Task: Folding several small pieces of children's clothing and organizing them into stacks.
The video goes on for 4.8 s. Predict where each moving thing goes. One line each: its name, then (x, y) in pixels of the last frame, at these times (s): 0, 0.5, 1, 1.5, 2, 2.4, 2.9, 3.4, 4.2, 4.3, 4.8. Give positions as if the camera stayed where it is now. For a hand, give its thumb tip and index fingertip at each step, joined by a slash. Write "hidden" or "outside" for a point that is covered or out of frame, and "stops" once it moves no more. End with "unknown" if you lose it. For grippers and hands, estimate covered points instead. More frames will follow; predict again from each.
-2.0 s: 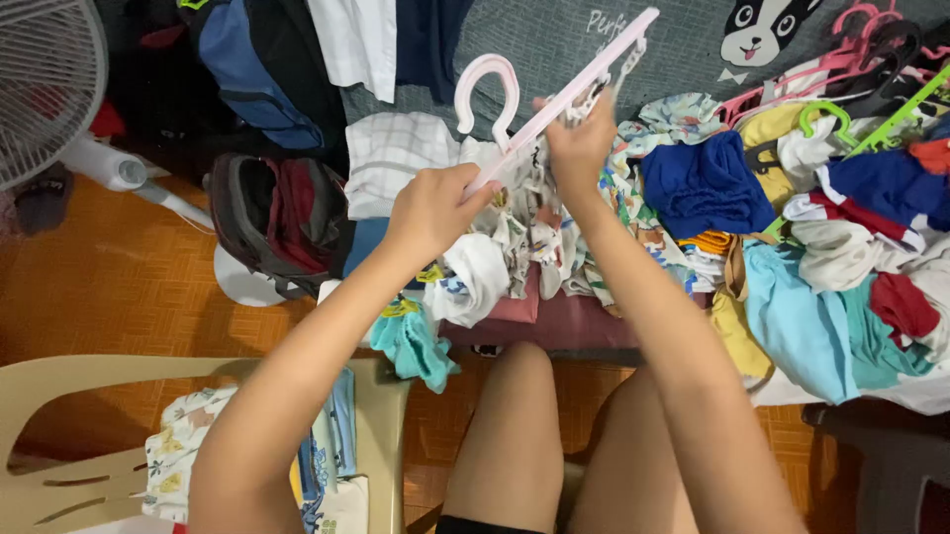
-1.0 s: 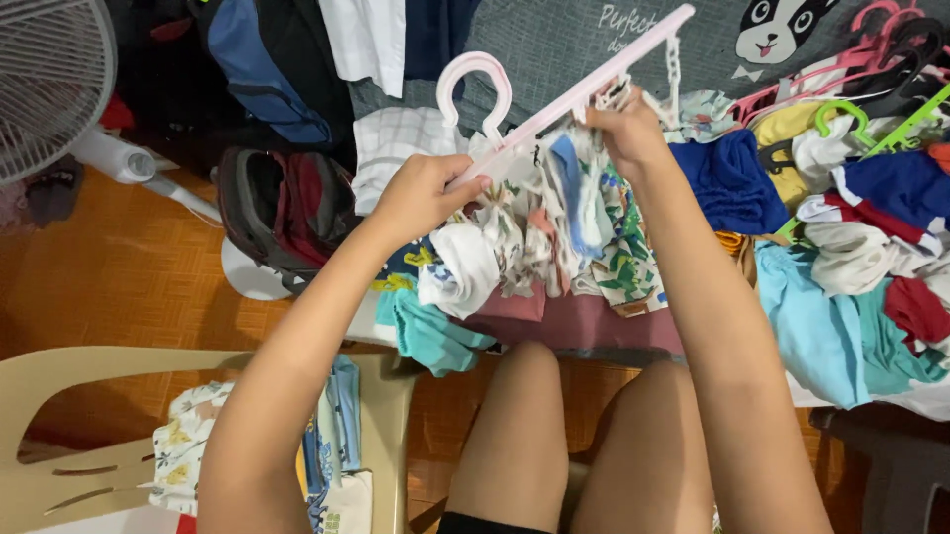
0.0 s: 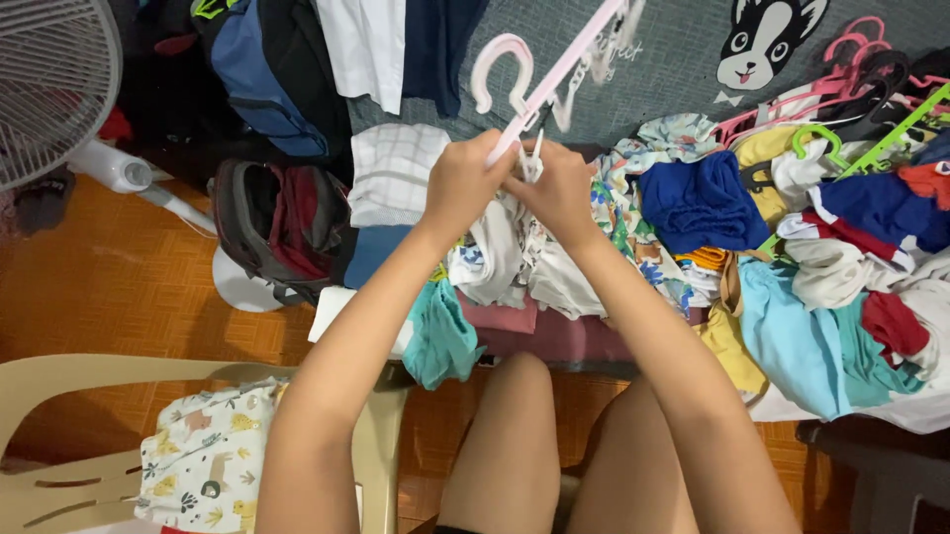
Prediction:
pale pink clip hanger: (537, 98) (521, 90) (533, 98) (535, 98) (519, 97) (574, 122) (624, 139) (632, 82) (558, 95) (551, 90) (531, 89)
plain white underwear: (490, 255) (501, 250) (499, 240) (491, 238) (483, 248) (498, 275) (512, 267) (519, 240) (519, 238) (520, 237) (527, 230)
teal underwear: (441, 334) (454, 331) (450, 328) (449, 320) (451, 326) (451, 312) (465, 306) (479, 286) (482, 286) (482, 284) (482, 268)
left hand: (517, 145)/(507, 150) (514, 133)/(501, 148) (522, 134)/(509, 138) (520, 132)/(501, 131) (505, 134)/(491, 134) (517, 178)/(511, 155) (502, 174)/(488, 172) (494, 148)/(488, 144) (485, 145)/(477, 145) (483, 138)/(476, 142) (493, 121)/(486, 118)
right hand: (501, 173)/(517, 151) (513, 157)/(522, 146) (501, 175)/(495, 162) (483, 190)/(501, 159) (488, 246)/(484, 222) (518, 176)/(509, 153) (541, 173)/(544, 179) (497, 192)/(506, 154) (502, 154)/(519, 167) (505, 147)/(519, 159) (491, 150)/(522, 137)

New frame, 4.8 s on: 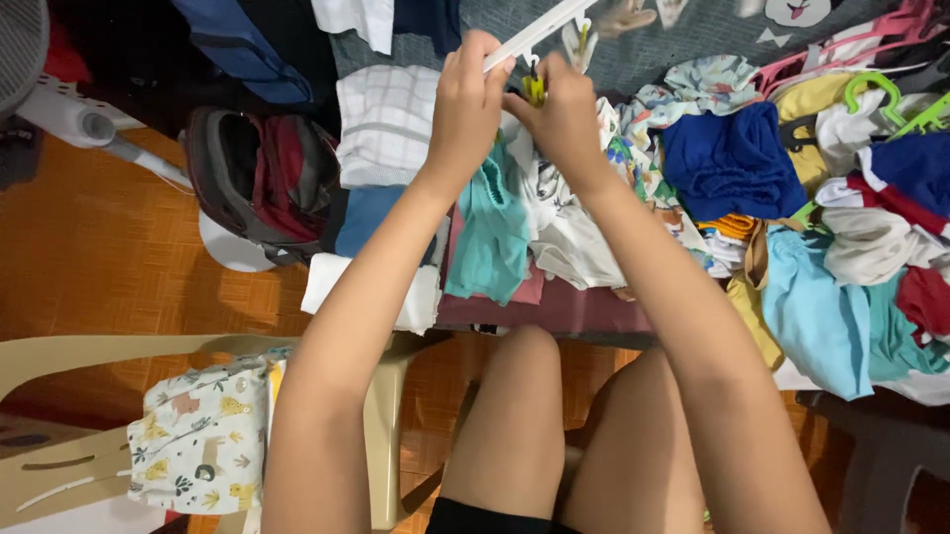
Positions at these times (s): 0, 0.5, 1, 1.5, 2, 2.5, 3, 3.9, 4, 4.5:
pale pink clip hanger: (557, 18) (700, 22) (580, 22) (579, 15) (643, 25) (754, 411) (688, 466) hidden hidden hidden
plain white underwear: (542, 193) (542, 184) (556, 171) (577, 178) stops
teal underwear: (490, 234) (498, 228) (497, 226) (498, 229) (507, 231) (517, 192) (517, 192) (505, 200) (494, 187) (492, 188)
left hand: (508, 61)/(499, 57) (527, 83)/(515, 79) (517, 69)/(506, 63) (522, 73)/(519, 81) (552, 86)/(536, 79) (630, 383)/(615, 368) (597, 408)/(606, 376) (575, 358)/(563, 334) (572, 356)/(562, 329) (581, 358)/(570, 328)
right hand: (503, 96)/(541, 81) (549, 119)/(535, 107) (547, 90)/(550, 83) (509, 147)/(497, 135) (549, 156)/(561, 70) (782, 463)/(805, 434) (701, 523)/(696, 527) (493, 211)/(502, 190) (474, 200)/(494, 180) (472, 226)/(478, 211)

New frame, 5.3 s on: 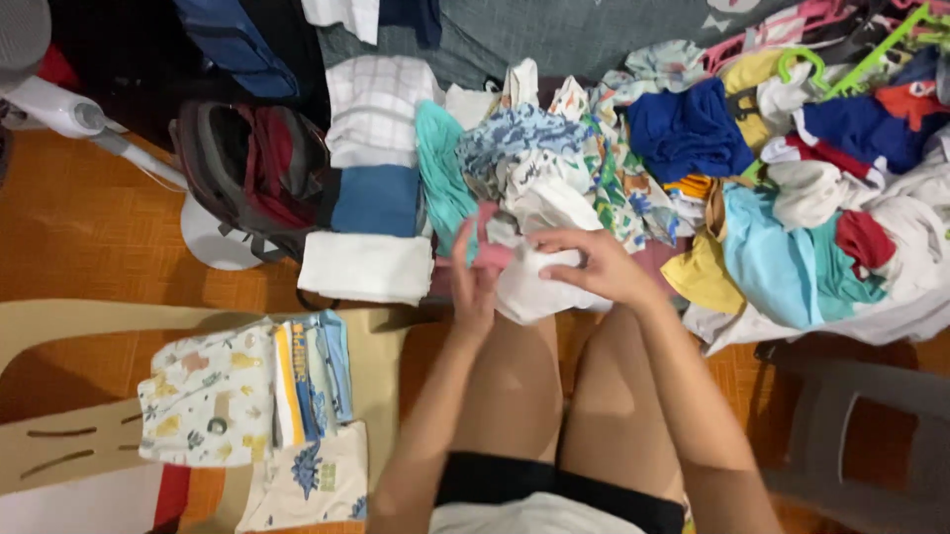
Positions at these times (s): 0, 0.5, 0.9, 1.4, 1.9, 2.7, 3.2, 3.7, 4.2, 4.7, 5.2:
plain white underwear: (542, 282) (561, 317) (556, 330) (521, 343) (505, 320) (528, 400) (508, 402) (508, 402) (507, 420) (510, 420) (513, 395)
left hand: (490, 272)/(472, 225) (468, 305)/(480, 283) (459, 265)/(466, 267) (496, 312)/(499, 288) (457, 349)/(474, 338) (504, 417)/(509, 396) (497, 423)/(461, 374) (499, 413)/(476, 387) (471, 416)/(474, 389) (499, 434)/(477, 381) (485, 408)/(468, 386)
right hand: (546, 269)/(541, 235) (626, 306)/(619, 282) (606, 273)/(607, 261) (536, 339)/(527, 301) (542, 347)/(538, 330) (547, 410)/(547, 377) (544, 369)/(542, 359) (530, 360)/(529, 344) (539, 416)/(522, 408) (550, 414)/(525, 400) (557, 334)/(560, 321)

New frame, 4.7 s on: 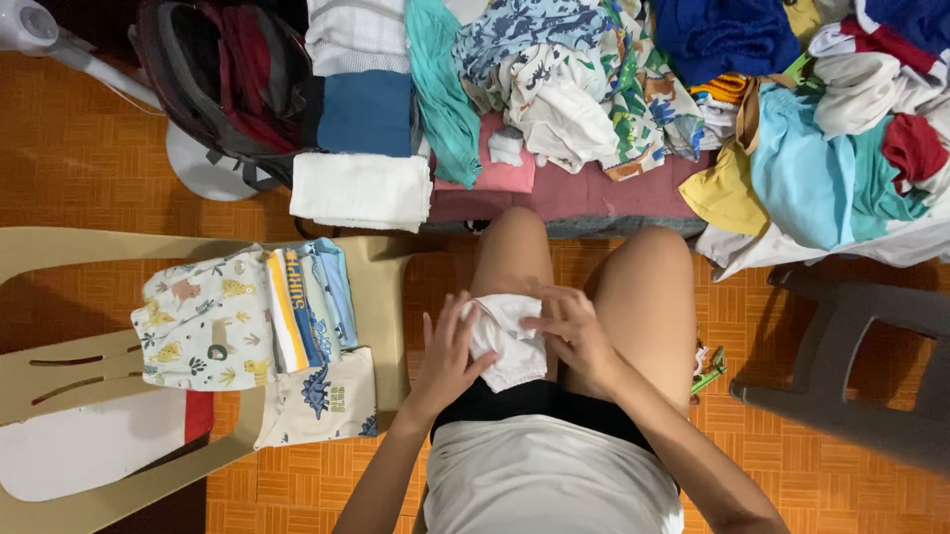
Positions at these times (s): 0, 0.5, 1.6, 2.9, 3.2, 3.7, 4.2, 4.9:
plain white underwear: (508, 340) (512, 317) (512, 318) (503, 361) (507, 358) (507, 355) (507, 323) (537, 313)
left hand: (498, 355)/(475, 304) (485, 331)/(468, 310) (489, 335)/(479, 322) (483, 318)/(489, 306) (469, 335)/(477, 345) (461, 331)/(467, 312) (444, 309)/(442, 304) (522, 351)/(532, 320)
right hand: (550, 335)/(524, 321) (559, 255)/(563, 242) (538, 329)/(535, 307) (542, 346)/(541, 332) (540, 354)/(543, 348) (537, 325)/(540, 318) (536, 280)/(548, 256) (583, 317)/(601, 269)

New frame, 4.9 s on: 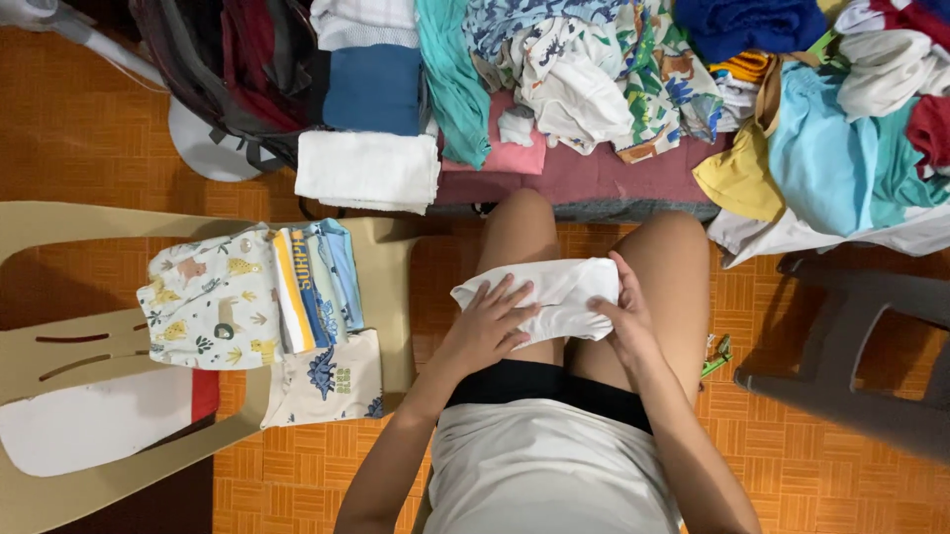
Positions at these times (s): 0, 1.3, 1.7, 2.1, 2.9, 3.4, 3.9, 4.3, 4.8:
plain white underwear: (542, 300) (505, 302) (494, 302) (498, 305) (511, 307) (528, 319) stops
blue dinosaur-print briefs: (534, 12) (534, 12) (534, 12) (534, 12) (534, 12) (534, 12) (533, 29) (638, 249) (741, 263)
left hand: (527, 337)/(537, 306) (479, 326)/(461, 321) (462, 295)/(460, 298) (466, 312)/(463, 316) (479, 292)/(475, 293) (496, 303)/(474, 279) (538, 187)/(522, 150) (629, 196)/(624, 170) (637, 256)/(662, 214)
right hand: (589, 304)/(607, 256) (559, 336)/(537, 316) (532, 340)/(518, 325) (532, 341)/(524, 325) (539, 297)/(545, 274) (614, 46)/(617, 23) (588, 15)/outside (664, 207)/(686, 152) (783, 267)/(809, 219)

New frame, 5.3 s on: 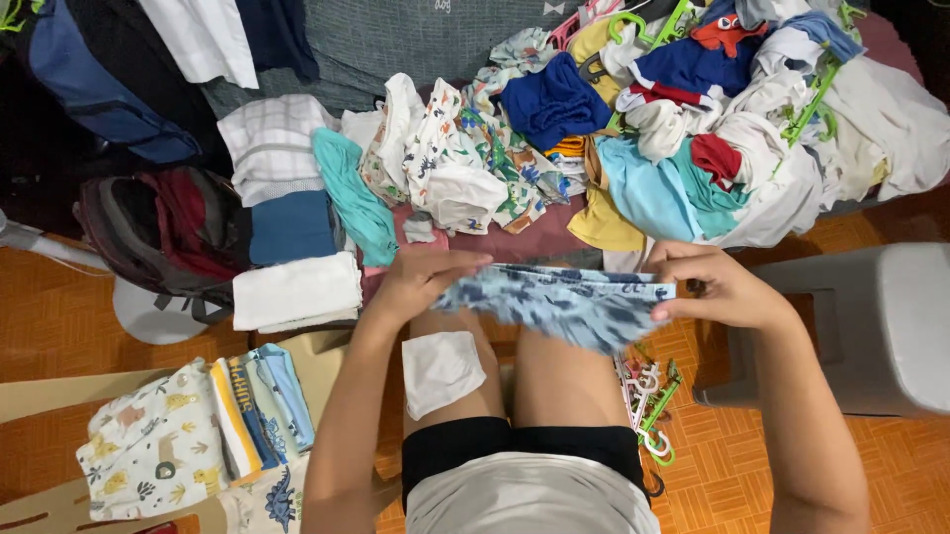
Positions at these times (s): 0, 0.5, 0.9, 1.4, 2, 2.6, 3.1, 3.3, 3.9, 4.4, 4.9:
blue dinosaur-print briefs: (561, 303) (593, 187) (557, 291) (590, 283) (575, 223) (587, 277) (568, 330) (567, 316) (573, 325) (550, 346) (550, 346)
white briefs with colorful dinosaurs: (436, 131) (436, 131) (436, 131) (436, 131) (436, 131) (436, 131) (436, 131) (436, 131) (436, 131) (456, 115) (466, 267)
left hand: (467, 269)/(479, 255) (498, 235)/(494, 226) (496, 271)/(515, 245) (478, 255)/(486, 234) (533, 204)/(530, 185) (548, 263)/(564, 225) (519, 376)/(546, 373) (590, 350)/(609, 337) (603, 356)/(575, 303) (545, 382)/(536, 338) (465, 221)/(462, 198)
right hand: (655, 320)/(667, 305) (668, 218)/(672, 215) (661, 289)/(656, 291) (684, 246)/(701, 247) (625, 226)/(641, 211) (609, 284)/(606, 259) (608, 390)/(592, 368) (586, 408)/(582, 378) (573, 330)/(576, 322) (446, 155)/(445, 145) (489, 213)/(493, 198)

